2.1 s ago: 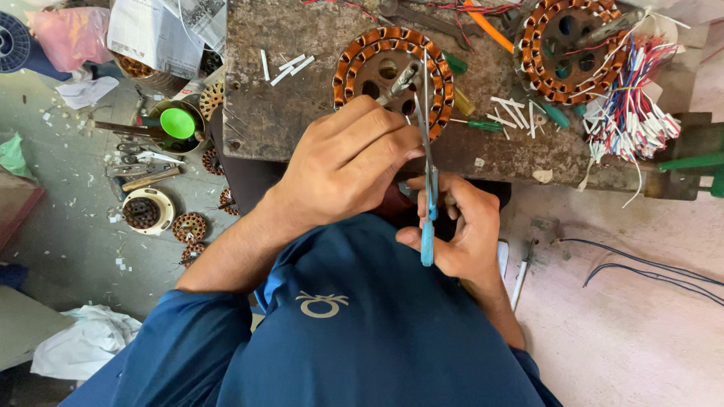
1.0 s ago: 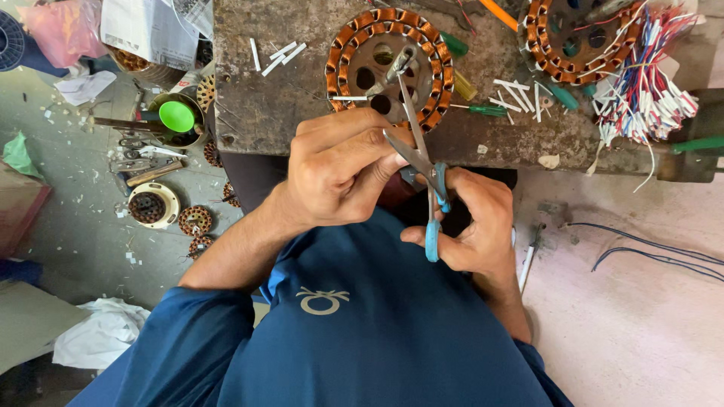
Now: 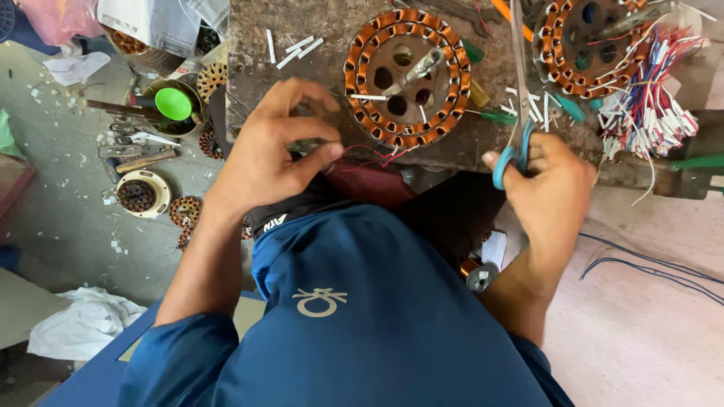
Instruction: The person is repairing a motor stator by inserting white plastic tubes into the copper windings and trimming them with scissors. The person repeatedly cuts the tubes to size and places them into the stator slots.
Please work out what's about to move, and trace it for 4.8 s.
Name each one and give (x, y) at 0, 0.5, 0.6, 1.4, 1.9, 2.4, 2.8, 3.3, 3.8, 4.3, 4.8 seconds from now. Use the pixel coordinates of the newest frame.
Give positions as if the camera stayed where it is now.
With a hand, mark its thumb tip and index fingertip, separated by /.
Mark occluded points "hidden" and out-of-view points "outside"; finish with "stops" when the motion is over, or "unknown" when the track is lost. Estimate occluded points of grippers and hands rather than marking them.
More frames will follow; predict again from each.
blue-handled scissors: (521, 107) (494, 65) stops
white plastic tube: hidden hidden hidden (330, 143) (316, 141) (320, 134) (346, 148) (347, 150) (355, 135) (364, 120) (383, 100)
left hand: (337, 151)/(337, 142) (352, 174)/(348, 164) (366, 176)/(362, 167) (339, 155)/(335, 140) (326, 149)/(319, 134) (315, 139)/(308, 127) (340, 160)/(335, 144) (345, 159)/(306, 146) (358, 160)/(331, 134) (344, 139)/(333, 116) (272, 44)/(262, 37)
right hand: (488, 157)/(515, 148) (466, 127)/(477, 111) (426, 157)/(436, 150) (397, 121)/(399, 110) (348, 136)/(346, 124) (367, 139)/(364, 130) (358, 142)/(353, 132) (368, 154)/(354, 150) (372, 147)/(361, 138) (378, 119)/(382, 108) (400, 119)/(406, 102)

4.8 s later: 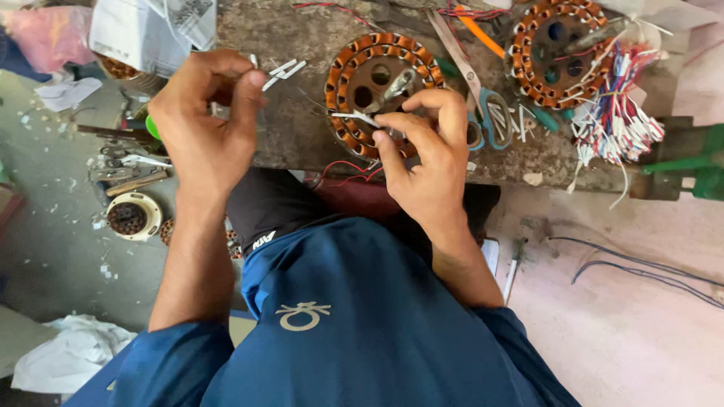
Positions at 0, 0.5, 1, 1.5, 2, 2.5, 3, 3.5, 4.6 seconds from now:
white plastic tube: (365, 118) (358, 136) stops
white plastic tube: hidden hidden (546, 123) (349, 205) (253, 180) (226, 175) (229, 170) (263, 169) (306, 153)
red lead wire: (339, 164) (345, 162) (343, 170) (327, 158) (303, 174) (295, 160) (294, 162) (324, 160) hidden
left hand: (257, 70)/(247, 65) (344, 178)/(332, 156) (324, 170)/(319, 163) (306, 183)/(311, 169) (288, 181)/(292, 169) (263, 170)/(262, 162) (269, 164)/(261, 156) (298, 165)/(290, 135) (294, 161)/(297, 142)
right hand: (381, 136)/(386, 120) (528, 128)/(530, 120) (549, 137)/(555, 136) (373, 195)/(383, 191) (309, 179)/(317, 163) (316, 162)/(322, 151) (312, 172)/(319, 159) (321, 173)/(326, 149) (319, 159)/(323, 139)

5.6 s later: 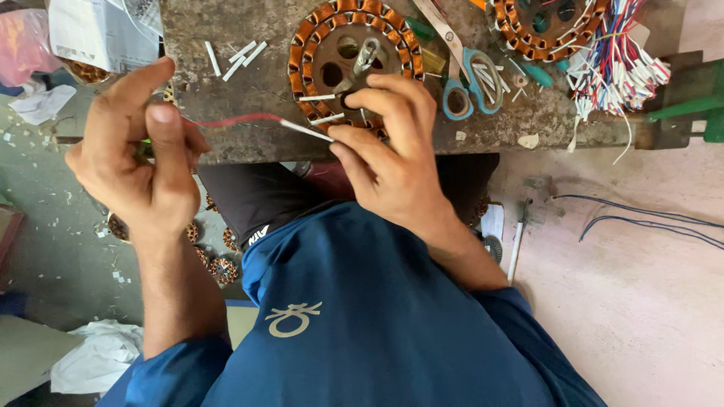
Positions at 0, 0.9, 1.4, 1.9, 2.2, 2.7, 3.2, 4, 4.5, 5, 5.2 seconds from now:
white plastic tube: hidden hidden (473, 125) (383, 161) (314, 189) (246, 168) (243, 166) (277, 176) (299, 174) (286, 175) (287, 175)
red lead wire: (238, 119) (258, 121) stops
red lead wire: (268, 200) (268, 200) (313, 164) (255, 204) (245, 195) (231, 183) (229, 189) (243, 207) (260, 198) (268, 197) (276, 193)
left hand: (162, 95)/(163, 70) (333, 170)/(325, 159) (327, 180)/(318, 172) (310, 206)/(310, 190) (296, 191)/(291, 185) (245, 173)/(219, 150) (237, 169)/(213, 153) (272, 185)/(256, 170) (293, 183)/(293, 170) (309, 178)/(303, 166) (311, 179)/(303, 166)
right hand: (339, 150)/(342, 134) (506, 73)/(501, 65) (498, 130)/(507, 119) (321, 189)/(332, 183) (318, 187)/(311, 166) (342, 157)/(349, 146) (337, 166)/(345, 150) (319, 177)/(324, 161) (332, 160)/(330, 152) (323, 167)/(336, 152) (322, 170)/(333, 161)

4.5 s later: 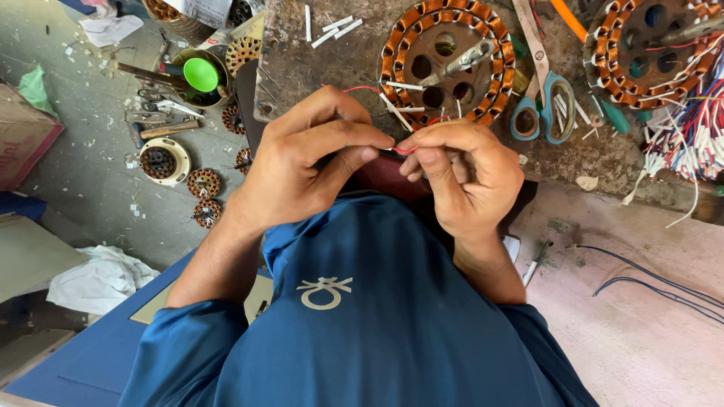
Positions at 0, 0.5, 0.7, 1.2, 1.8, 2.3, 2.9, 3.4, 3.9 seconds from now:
white plastic tube: (382, 148) (369, 146) (370, 146) (389, 156) (400, 133) (414, 133) (418, 138) (424, 134) (395, 156)
red lead wire: (405, 150) (408, 152) (403, 152) (429, 123) (370, 131) (381, 135) (384, 139) (368, 125) (363, 162)
left hand: (376, 155)/(385, 142) (392, 155)/(394, 141) (395, 157)/(394, 141) (393, 158)/(384, 138) (365, 135)/(362, 126) (375, 135)/(367, 125) (375, 150)/(368, 123) (326, 118)/(322, 105) (319, 123)/(322, 122)
right hand: (422, 144)/(422, 136) (410, 148)/(429, 137) (403, 152)/(420, 146) (406, 157)/(420, 137) (424, 135)/(434, 126) (434, 133)/(449, 124) (432, 139)/(448, 128) (435, 139)/(446, 129) (397, 108)/(387, 82)

